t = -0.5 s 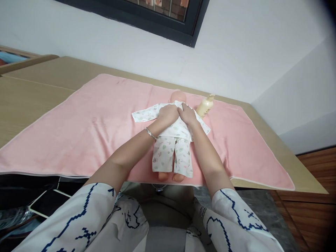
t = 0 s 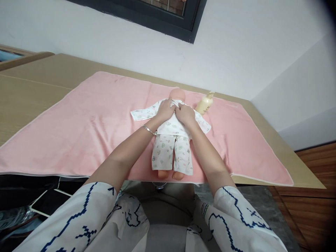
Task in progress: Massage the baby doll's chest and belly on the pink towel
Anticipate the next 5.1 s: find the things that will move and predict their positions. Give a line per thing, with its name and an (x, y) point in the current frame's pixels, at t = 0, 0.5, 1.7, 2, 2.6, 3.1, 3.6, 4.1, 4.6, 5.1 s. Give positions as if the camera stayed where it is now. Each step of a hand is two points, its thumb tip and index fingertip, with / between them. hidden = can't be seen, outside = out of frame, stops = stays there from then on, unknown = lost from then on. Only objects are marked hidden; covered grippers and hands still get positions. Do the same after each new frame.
left hand: (173, 105)/(174, 101) (173, 105)/(174, 104) (174, 108)/(175, 105) (173, 107)/(173, 104) (174, 109)/(174, 109) (173, 107)/(173, 105) (173, 108)/(172, 108) (172, 107)/(170, 107) (174, 108)/(171, 110) (174, 107)/(176, 106)

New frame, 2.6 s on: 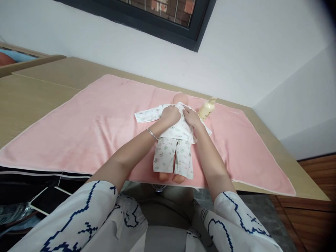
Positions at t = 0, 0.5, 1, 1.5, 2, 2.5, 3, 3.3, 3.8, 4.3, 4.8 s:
left hand: (177, 112)/(177, 113) (176, 110)/(176, 109) (176, 112)/(175, 112) (175, 110)/(173, 111) (177, 112)/(174, 113) (177, 111)/(179, 110) (176, 111)/(177, 107) (175, 110)/(177, 107) (175, 110)/(176, 107) (176, 106)/(179, 106) (193, 95)/(204, 100)

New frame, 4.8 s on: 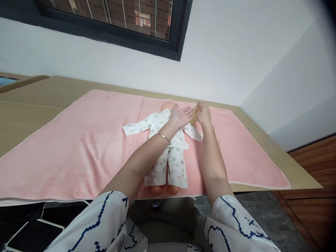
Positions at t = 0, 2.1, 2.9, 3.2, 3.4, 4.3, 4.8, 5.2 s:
left hand: (179, 103)/(191, 106) (158, 100)/(171, 83) (149, 89)/(153, 77) (165, 100)/(163, 87) (176, 107)/(171, 93) unknown
right hand: (198, 111)/(196, 101) (162, 136)/(155, 89) (149, 125)/(150, 94) (165, 115)/(163, 88) (178, 110)/(172, 85) (166, 112)/(157, 93) unknown

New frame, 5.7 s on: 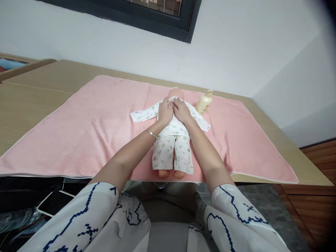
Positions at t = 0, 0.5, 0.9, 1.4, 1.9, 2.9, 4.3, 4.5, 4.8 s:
left hand: (170, 101)/(168, 96) (170, 104)/(170, 98) (170, 103)/(169, 98) (170, 106)/(171, 101) (169, 106)/(172, 103) (170, 106)/(172, 102) (171, 106)/(174, 104) (169, 104)/(171, 104) (176, 109)/(174, 103)
right hand: (174, 105)/(170, 101) (172, 107)/(172, 102) (172, 108)/(171, 102) (180, 104)/(178, 101) (176, 105)/(173, 101) (174, 106)/(172, 102) (175, 106)/(175, 103) (172, 106)/(172, 103) (180, 103)/(177, 102)

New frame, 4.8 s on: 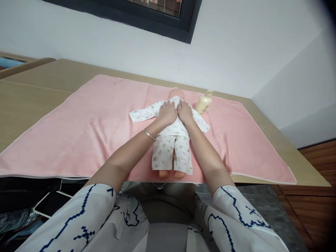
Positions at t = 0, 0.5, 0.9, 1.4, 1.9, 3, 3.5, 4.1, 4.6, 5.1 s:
left hand: (176, 109)/(174, 103) (175, 110)/(174, 106) (173, 107)/(173, 104) (172, 106)/(171, 102) (170, 106)/(171, 104) (172, 107)/(171, 101) (172, 107)/(172, 104) (172, 106)/(171, 101) (172, 110)/(173, 108) (173, 108)/(175, 109)
right hand: (180, 103)/(177, 102) (178, 104)/(174, 104) (175, 107)/(173, 108) (174, 108)/(172, 106) (173, 109)/(172, 106) (177, 106)/(177, 101) (176, 108)/(174, 107) (176, 108)/(174, 105) stops

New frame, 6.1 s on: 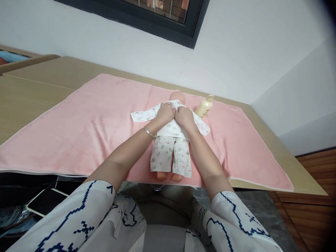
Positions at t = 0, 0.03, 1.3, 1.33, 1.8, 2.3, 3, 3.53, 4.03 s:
left hand: (173, 108)/(173, 110) (173, 108)/(173, 110) (174, 106)/(173, 103) (174, 106)/(173, 103) (173, 106)/(173, 104) (172, 108)/(172, 103) (196, 102)/(204, 110) (195, 91)/(200, 95) (184, 91)/(197, 96)
right hand: (177, 109)/(176, 113) (176, 109)/(176, 113) (178, 109)/(176, 103) (178, 108)/(175, 103) (176, 108)/(176, 100) (177, 108)/(175, 102) (206, 104)/(211, 91) (204, 103)/(203, 96) (204, 94)/(205, 85)

